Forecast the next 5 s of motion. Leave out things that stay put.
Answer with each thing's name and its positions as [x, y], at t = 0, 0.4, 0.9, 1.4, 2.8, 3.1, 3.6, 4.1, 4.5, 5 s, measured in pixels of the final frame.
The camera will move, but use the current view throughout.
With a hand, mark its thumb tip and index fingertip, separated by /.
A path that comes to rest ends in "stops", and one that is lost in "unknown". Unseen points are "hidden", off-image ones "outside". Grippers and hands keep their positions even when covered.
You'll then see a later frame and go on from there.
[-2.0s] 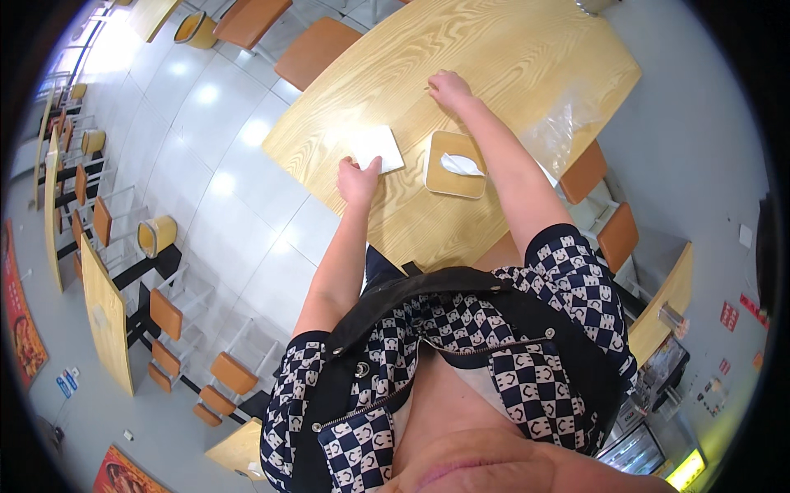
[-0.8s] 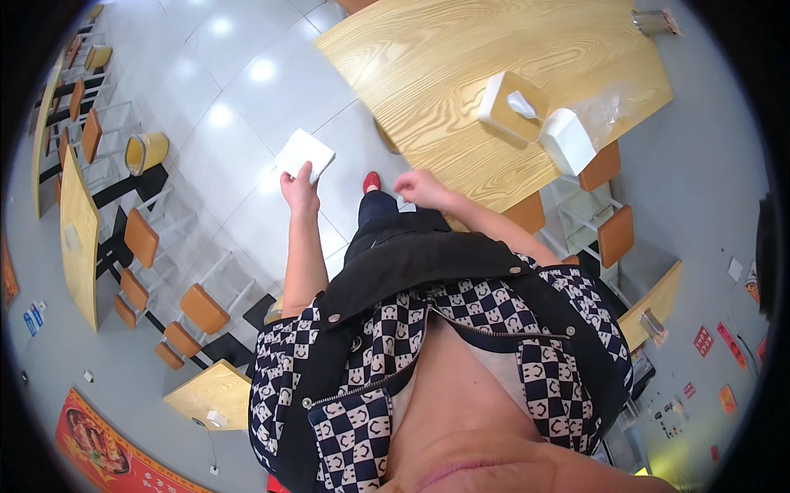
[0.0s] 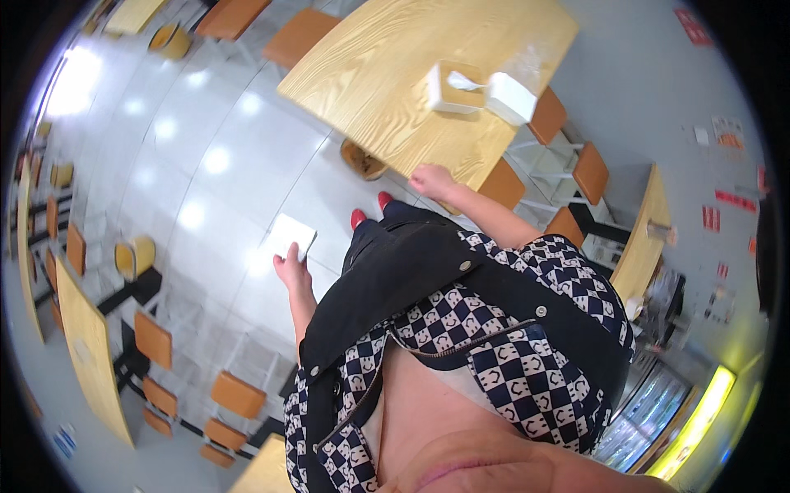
stack of white napkins: [291, 237] [284, 208] [258, 202] [201, 184] [114, 117] [101, 79] [113, 33] [137, 8] [130, 12] [136, 4]
napkin pack in clear plastic bag: [512, 97] [488, 107] [499, 116] [512, 140] [203, 7] [160, 22] outside outside outside outside
left hand: [294, 243]/[284, 242] [282, 217]/[274, 215] [263, 212]/[255, 211] [206, 195]/[201, 189] [131, 127]/[130, 130] [115, 86]/[115, 89] [122, 40]/[121, 45] [144, 18]/[143, 19] [134, 28]/[132, 33] [119, 55]/[119, 58]
right hand: [412, 182]/[419, 182] [503, 103]/[512, 109] [506, 118]/[501, 124] [507, 148]/[507, 153] outside [183, 4]/[187, 4] outside outside outside unknown

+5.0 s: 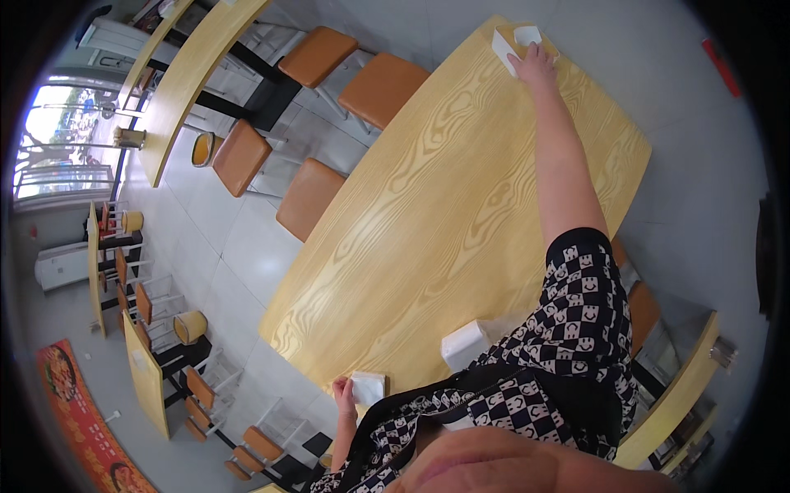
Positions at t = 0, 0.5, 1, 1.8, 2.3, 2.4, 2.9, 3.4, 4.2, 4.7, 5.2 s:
white napkin box: [518, 53] [480, 94] [367, 223] [383, 207] [408, 207] [406, 202] [401, 227] [395, 260] [372, 416] [386, 416] [385, 394]
wooden lid with oval slot: [527, 43] [486, 82] [363, 218] [380, 204] [404, 192] [404, 192] hidden hidden [380, 411] [389, 415] [357, 201]
stack of white napkins: [527, 36] [487, 75] [360, 219] hidden hidden hidden hidden hidden hidden hidden hidden
left hand: [350, 380]/[346, 378] [329, 390]/[327, 388] [313, 324]/[311, 323] [385, 402]/[381, 401] [399, 391]/[395, 387] [395, 400]/[390, 397] [437, 445]/[434, 443] [416, 451]/[413, 447] [365, 420]/[383, 376] [381, 429]/[403, 384] [376, 421]/[394, 376]
right hand: [512, 59]/[532, 44] [494, 111]/[498, 90] [392, 224]/[378, 211] [374, 207]/[381, 205] [385, 199]/[392, 192] [379, 199]/[385, 191] [380, 360]/[363, 338] [367, 260]/[375, 251] [399, 441]/[402, 406] [417, 428]/[425, 407] [369, 229]/[383, 210]

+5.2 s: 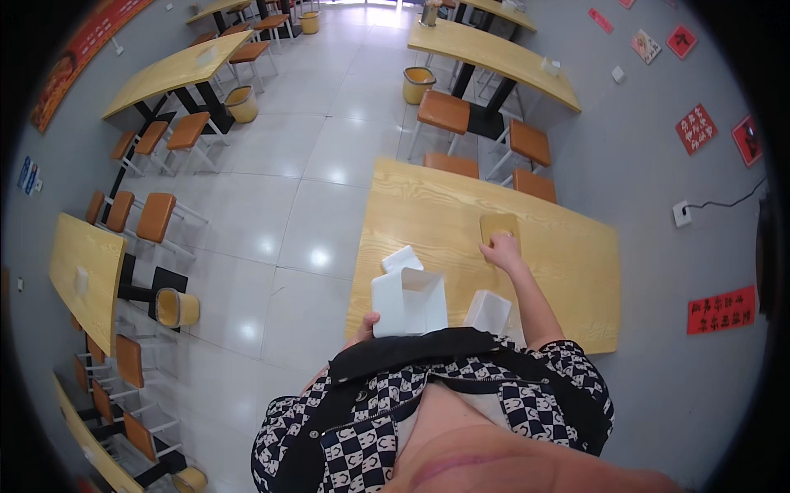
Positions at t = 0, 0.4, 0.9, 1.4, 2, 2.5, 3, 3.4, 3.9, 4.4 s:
white napkin box: [409, 303] [401, 300] [407, 294] [429, 318] [447, 301] stops
wooden lid with oval slot: [500, 232] [514, 256] [515, 265] stops
stack of white napkins: hidden hidden hidden [427, 324] [445, 303] [438, 307] [439, 307] [442, 307] [466, 253] [467, 254]
left hand: [373, 310]/[401, 307] [368, 311]/[394, 304] [370, 293]/[407, 288] [392, 317]/[401, 320] [408, 325]/[408, 323] [413, 323]/[412, 320] [414, 323]/[412, 321] [417, 322]/[414, 318] [414, 325]/[410, 320] [409, 330]/[408, 328]
right hand: [481, 245]/[492, 249] [504, 263]/[509, 260] [434, 291]/[440, 264] [452, 318]/[456, 298] [462, 300]/[469, 290] [442, 307]/[442, 295] [441, 308]/[440, 296] [444, 307]/[439, 299] [470, 251]/[473, 249] [500, 340]/[498, 352]

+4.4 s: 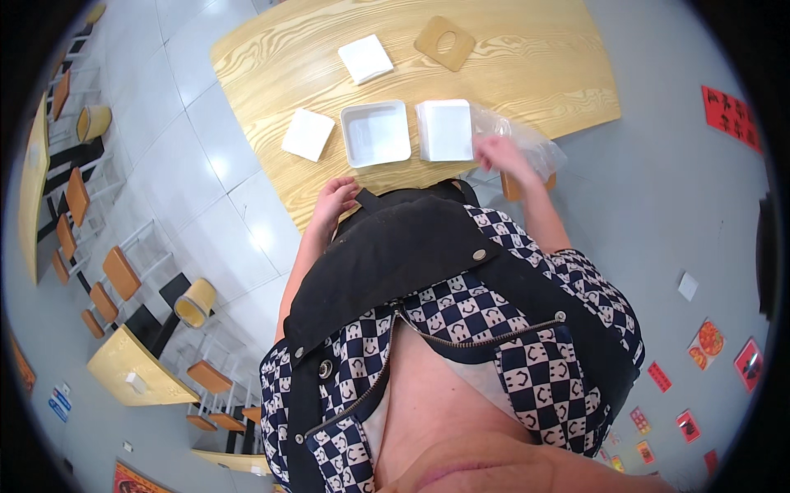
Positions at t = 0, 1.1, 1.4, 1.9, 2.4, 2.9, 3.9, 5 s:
napkin pack in clear plastic bag: [447, 129] [457, 118] [468, 113] [467, 96] [495, 101] [490, 109] [475, 101] [467, 103]
left hand: [353, 185]/[354, 179] [377, 187]/[375, 179] [440, 142]/[420, 120] [433, 128]/[426, 131] [471, 158]/[476, 144] [474, 125]/[463, 142] [459, 160]/[464, 150] [467, 150]/[475, 140]
right hand: [470, 141]/[475, 154] [460, 123]/[460, 126] [475, 116]/[479, 111] [470, 129]/[472, 132] [464, 127]/[481, 125] [467, 128]/[475, 132] [456, 130]/[463, 125] [449, 129]/[468, 120]

